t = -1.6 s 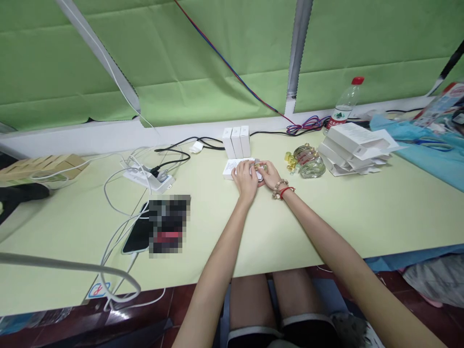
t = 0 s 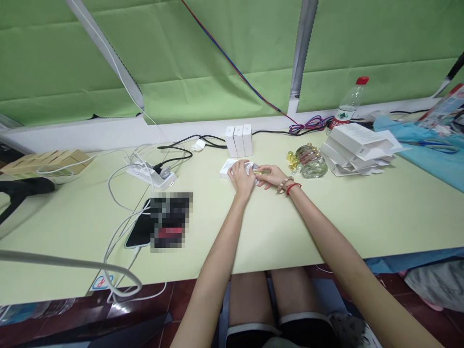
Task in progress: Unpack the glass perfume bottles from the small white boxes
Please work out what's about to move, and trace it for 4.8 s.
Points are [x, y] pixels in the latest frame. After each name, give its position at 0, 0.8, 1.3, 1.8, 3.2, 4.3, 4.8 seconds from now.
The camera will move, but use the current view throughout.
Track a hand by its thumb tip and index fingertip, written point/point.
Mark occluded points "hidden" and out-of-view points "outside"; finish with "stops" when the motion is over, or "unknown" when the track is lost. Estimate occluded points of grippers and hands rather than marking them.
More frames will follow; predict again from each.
gold perfume cap: [260, 174] [262, 174] [269, 174] [274, 167] [261, 159] [268, 153] [271, 165]
small white perfume box: [231, 169] [231, 168] [228, 167] [221, 169] stops
left hand: [249, 168]/[251, 162] [250, 167]/[252, 160] [245, 166]/[245, 159] [249, 164]/[245, 156] [265, 174]/[262, 167] stops
right hand: [252, 177]/[254, 172] [256, 178]/[259, 173] [263, 177]/[264, 175] [271, 161]/[270, 165] [257, 167]/[258, 157] [266, 157]/[268, 147] [269, 155]/[269, 161]

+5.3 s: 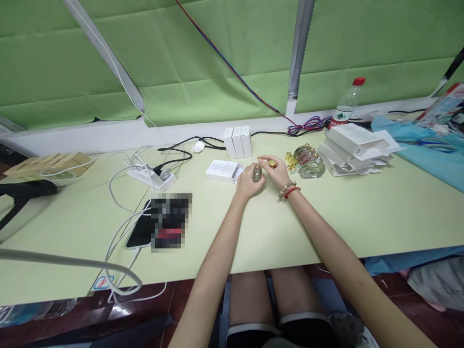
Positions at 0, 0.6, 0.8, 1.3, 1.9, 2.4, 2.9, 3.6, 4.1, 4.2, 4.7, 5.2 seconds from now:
right hand: [259, 160]/[258, 160] [274, 170]/[273, 169] [274, 172]/[273, 171] [278, 171]/[276, 167] [273, 169]/[270, 164] [275, 167]/[273, 162] [277, 161]/[275, 160] [272, 164]/[270, 164] [269, 169]/[269, 166] [267, 169]/[268, 167] [280, 171]/[275, 167] [277, 170]/[275, 168]

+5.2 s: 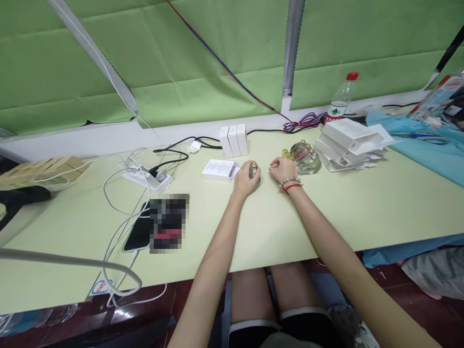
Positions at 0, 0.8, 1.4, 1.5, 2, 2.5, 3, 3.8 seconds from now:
right hand: [273, 168]/[271, 166] [269, 163]/[268, 161] [274, 168]/[272, 162] [275, 170]/[272, 166] [278, 172]/[278, 171] [286, 175]/[283, 169] [271, 168]/[275, 171] [277, 174]/[279, 174]

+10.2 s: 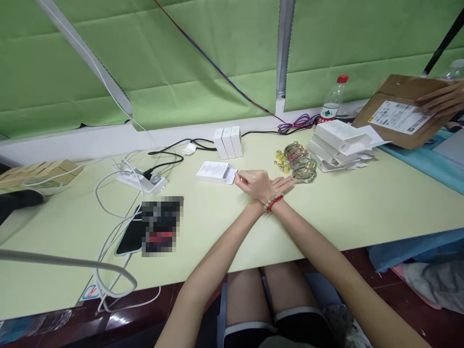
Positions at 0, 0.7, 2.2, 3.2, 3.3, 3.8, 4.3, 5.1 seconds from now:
small white perfume box: [214, 172] [214, 172] [214, 172] [224, 177] [225, 176] [225, 178] [219, 179] [220, 176]
white cardboard insert: hidden hidden hidden [247, 178] [247, 179] [248, 175] [247, 170] [250, 161]
left hand: [286, 193]/[294, 182] [281, 194]/[296, 184] [257, 173]/[260, 168] [240, 173]/[240, 167] [240, 172]/[241, 168] [237, 172]/[240, 168] [231, 171]/[231, 167] [234, 170]/[232, 165]
right hand: [236, 175]/[241, 183] [234, 176]/[239, 183] [244, 167]/[240, 167] [244, 181]/[247, 177] [243, 183]/[247, 178] [244, 178]/[247, 172] [260, 162]/[257, 159] [264, 152]/[261, 147]

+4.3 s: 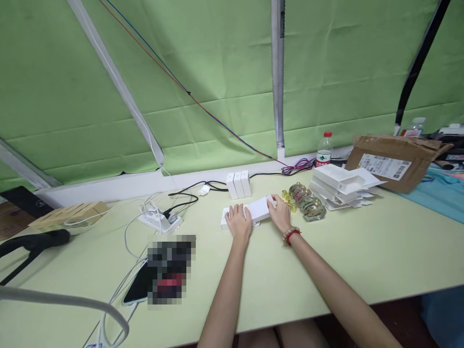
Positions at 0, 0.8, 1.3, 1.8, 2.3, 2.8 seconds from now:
white cardboard insert: [260, 208] [262, 200] [254, 208] [258, 198] [252, 181] [335, 130]
right hand: [270, 200]/[268, 197] [273, 191]/[271, 187] [250, 210]/[251, 200] [269, 203]/[266, 202] [265, 183]/[261, 176] [349, 139]/[346, 134]

